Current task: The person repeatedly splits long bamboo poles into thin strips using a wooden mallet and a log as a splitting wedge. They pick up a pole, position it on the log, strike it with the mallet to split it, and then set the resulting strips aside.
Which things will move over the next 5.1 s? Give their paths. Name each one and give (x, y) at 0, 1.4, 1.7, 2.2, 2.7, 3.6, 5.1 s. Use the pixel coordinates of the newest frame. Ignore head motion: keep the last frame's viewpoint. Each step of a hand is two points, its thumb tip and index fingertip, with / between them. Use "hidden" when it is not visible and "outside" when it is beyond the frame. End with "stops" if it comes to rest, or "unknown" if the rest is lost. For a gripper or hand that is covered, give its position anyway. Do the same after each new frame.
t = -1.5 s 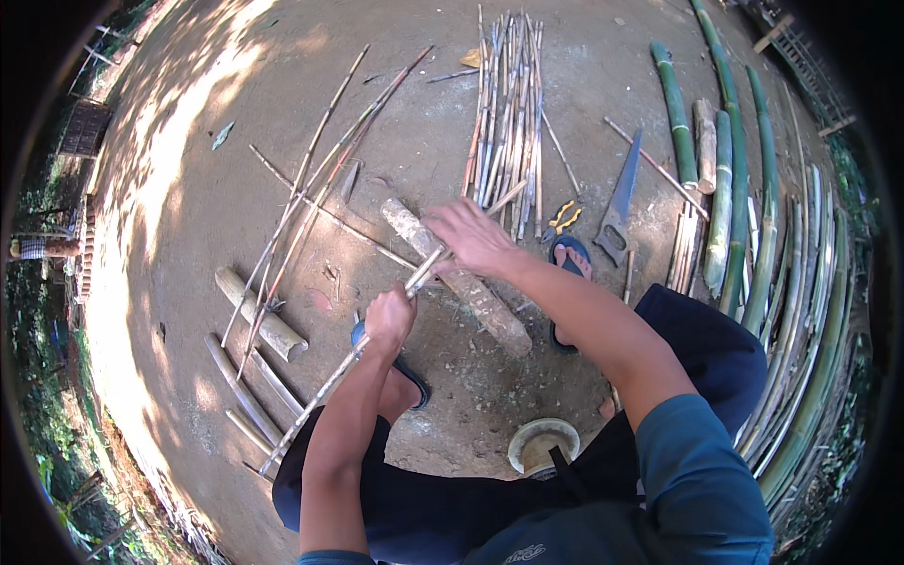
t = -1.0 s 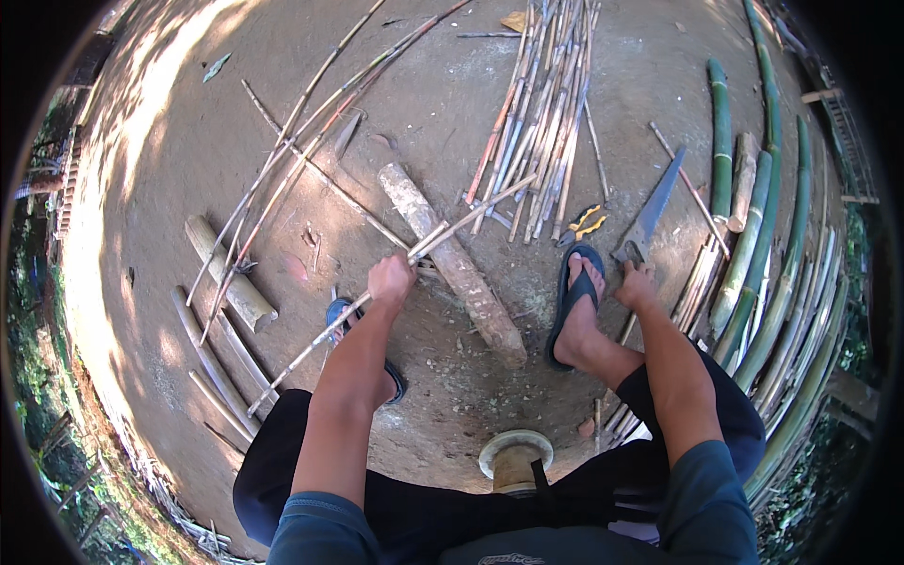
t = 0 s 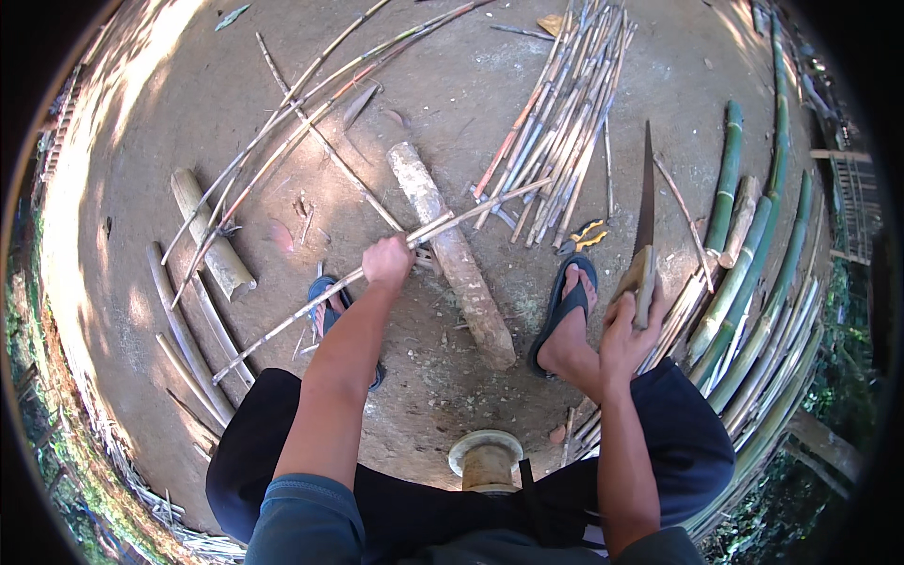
hand saw with wooden handle: (646, 233) (499, 314) (496, 312) (481, 275) (489, 289) (481, 277) (478, 257)
pale thin bamboo stick: (332, 290) (344, 279) (342, 281) (344, 278) (348, 275) (342, 272) (342, 270)
left hand: (410, 249)/(402, 246) (409, 246)/(402, 246) (410, 248)/(402, 246) (410, 251)/(402, 246) (411, 248)/(403, 245) (411, 242)/(401, 238) (420, 227)/(422, 228)
right hand: (625, 296)/(645, 281) (513, 382)/(528, 336) (515, 382)/(526, 339) (504, 351)/(515, 311) (508, 360)/(516, 321) (503, 343)/(511, 302) (501, 330)/(508, 292)

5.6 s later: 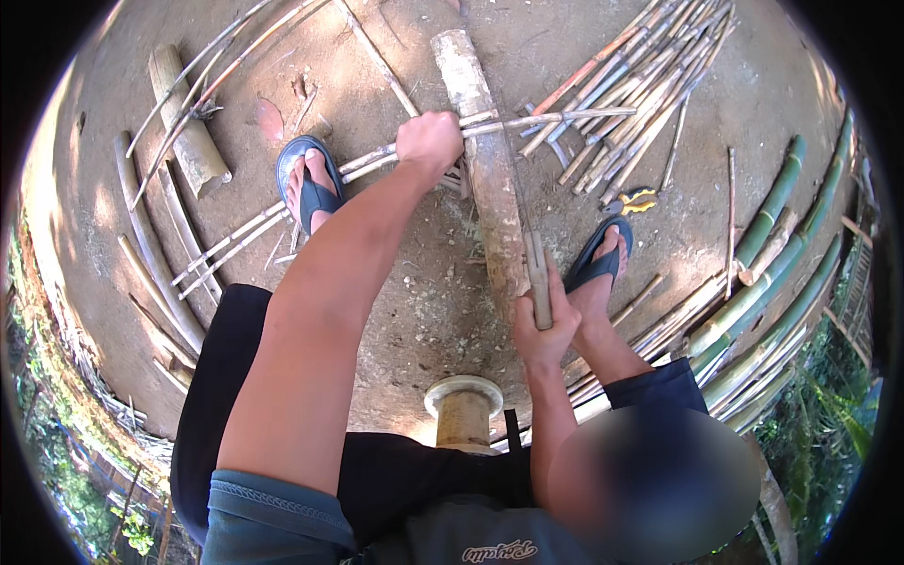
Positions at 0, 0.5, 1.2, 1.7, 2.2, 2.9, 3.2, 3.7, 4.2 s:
hand saw with wooden handle: (527, 219) (521, 255) (704, 240) (700, 213) stops
pale thin bamboo stick: (339, 169) (337, 176) (340, 171) (339, 175) (377, 16) (331, 71) outside (705, 81) outside
long pale bamboo cane: (367, 168) (346, 183) (347, 181) (344, 186) (389, 21) (310, 96) outside (679, 74) (668, 103)
short pale bamboo offcut: hidden hidden (563, 136) (550, 141) (580, 260) hidden hidden hidden hidden
left hand: (444, 139)/(444, 139) (440, 142)/(441, 142) (450, 148)/(444, 129) (483, 144)/(444, 135) (428, 21)/(392, 28) (531, 190)/(519, 187) (537, 275)/(527, 269) (599, 172)/(606, 139) (600, 104)/(586, 111)
right hand: (526, 302)/(546, 259) (527, 335)/(545, 293) (660, 261)/(693, 257) (536, 147)/(533, 126) (585, 251)/(590, 247) (686, 285)/(696, 256) (521, 300)/(567, 254) (585, 188)/(589, 185) (593, 162)/(588, 180)

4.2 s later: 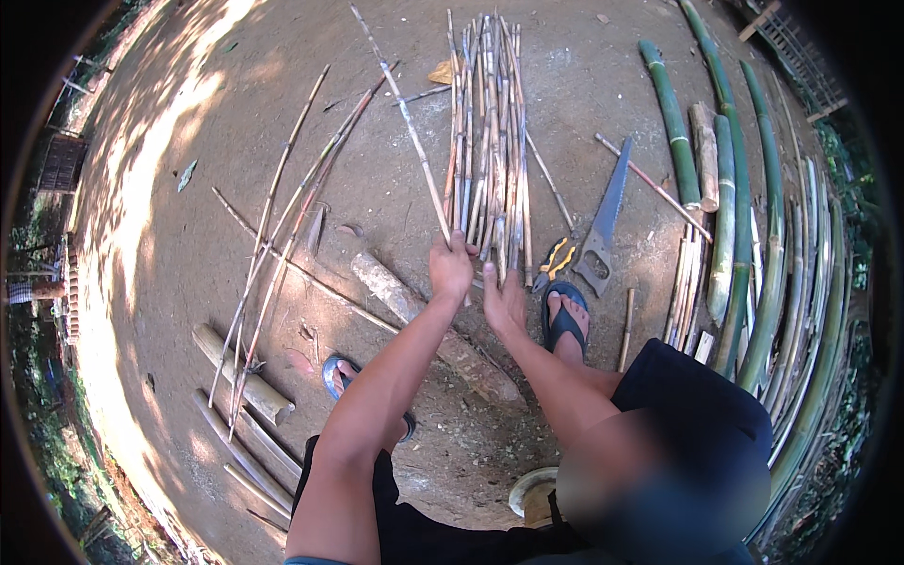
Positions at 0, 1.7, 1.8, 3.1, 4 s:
pale thin bamboo stick: (411, 130) (541, 33) (522, 13) (207, 352) (317, 482)
orange-tinted bamboo cane: (292, 237) (278, 252) (276, 255) (232, 500) outside
left hand: (455, 231)/(458, 239) (235, 316)/(236, 325) (228, 316)/(231, 326) (252, 369)/(275, 372) (143, 401)/(132, 380)
right hand: (484, 269)/(501, 278) (539, 234)/(539, 243) (534, 224)/(537, 231) (614, 494)/(614, 469) (714, 471)/(707, 452)

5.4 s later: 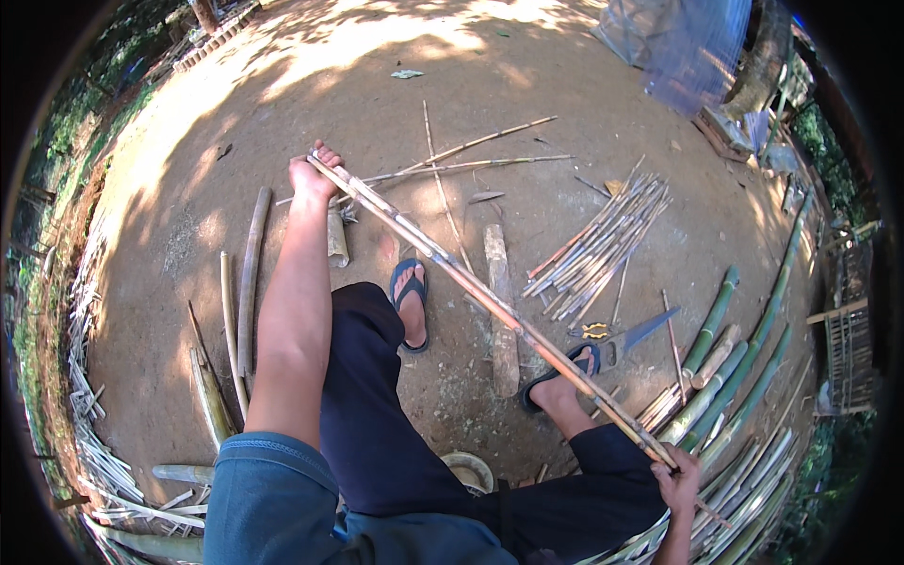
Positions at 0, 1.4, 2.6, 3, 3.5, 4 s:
hand saw with wooden handle: (636, 335) (635, 336) (536, 332) (520, 336) (517, 339) (514, 342)
pale thin bamboo stick: (473, 282) (410, 264) (412, 285) stops
orange-tinted bamboo cane: (487, 304) (504, 264) (479, 286) stops
left hand: (311, 152)/(320, 141) (475, 265)/(466, 261) (474, 285)/(470, 287) stops
right hand: (649, 467)/(663, 446) (592, 346)/(605, 343) (538, 382)/(540, 381) (521, 376)/(526, 372) (515, 377)/(532, 348) (514, 377)/(527, 351)

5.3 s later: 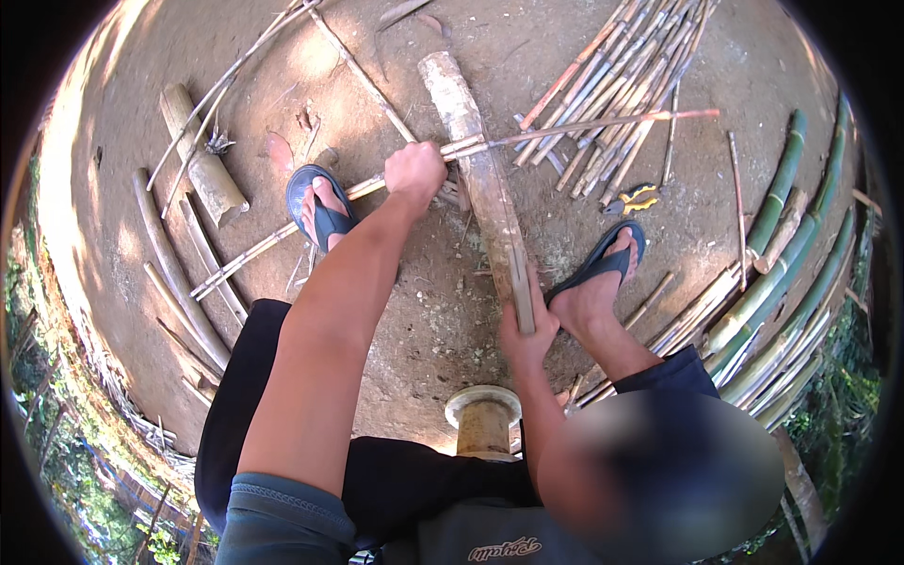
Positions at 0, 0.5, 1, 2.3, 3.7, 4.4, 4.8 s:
hand saw with wooden handle: (508, 233) (507, 279) (505, 218) (727, 198) stops
pale thin bamboo stick: (346, 192) (344, 199) (345, 192) (344, 196) (329, 176) (351, 154) (319, 68)
orange-tinted bamboo cane: (445, 157) (438, 164) (440, 156) (351, 201) (341, 177) (346, 174) (594, 86)
left hand: (429, 164)/(427, 166) (424, 163)/(421, 165) (429, 165)/(425, 165) (423, 162)/(417, 163) (444, 141)/(432, 139) (570, 140)/(536, 107) outside
right hand: (515, 308)/(531, 271) (512, 341)/(530, 305) (503, 288)/(521, 246) (654, 190)/(657, 159) (684, 205)/(686, 166) (589, 120)/(580, 93) (858, 243)/(865, 236)

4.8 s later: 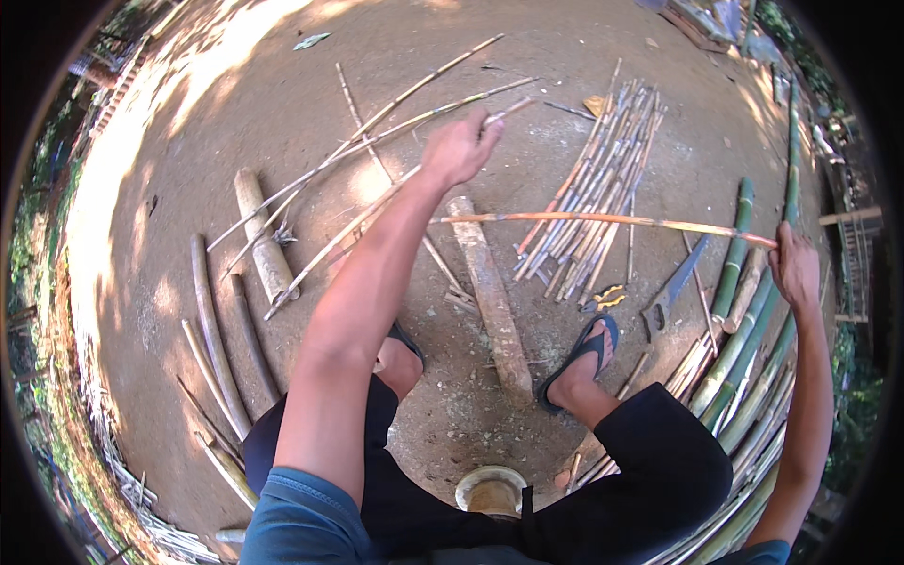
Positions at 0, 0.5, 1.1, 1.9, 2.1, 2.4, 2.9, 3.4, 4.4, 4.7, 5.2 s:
pale thin bamboo stick: (384, 198) (574, 204) (626, 172) hidden hidden hidden hidden hidden hidden hidden hidden
orange-tinted bamboo cane: (565, 216) (856, 380) (812, 457) (811, 452) (814, 449) (813, 458) (807, 431) (721, 277) (742, 421) hidden hidden
short thin bamboo stick: (631, 240) (631, 240) (631, 240) (634, 232) (635, 229) (686, 308) (652, 393) (602, 476) hidden hidden hidden
left hand: (505, 128)/(485, 134) (727, 286)/(705, 272) (564, 249)/(566, 248) (625, 280)/(613, 277) (628, 280)/(616, 277) (657, 359)/(649, 356) (622, 340)/(618, 338) (510, 296)/(507, 299) (464, 258)/(464, 260) (359, 223)/(354, 228) (323, 189)/(302, 169)
right hand: (779, 247)/(783, 237) (776, 436)/(768, 445) (783, 447)/(764, 468) (796, 450)/(778, 467) (798, 451)/(781, 467) (797, 459)/(778, 478) (770, 404)/(760, 423) (702, 346)/(707, 343) (688, 436)/(688, 439) (632, 412)/(628, 415) (600, 302)/(599, 308)

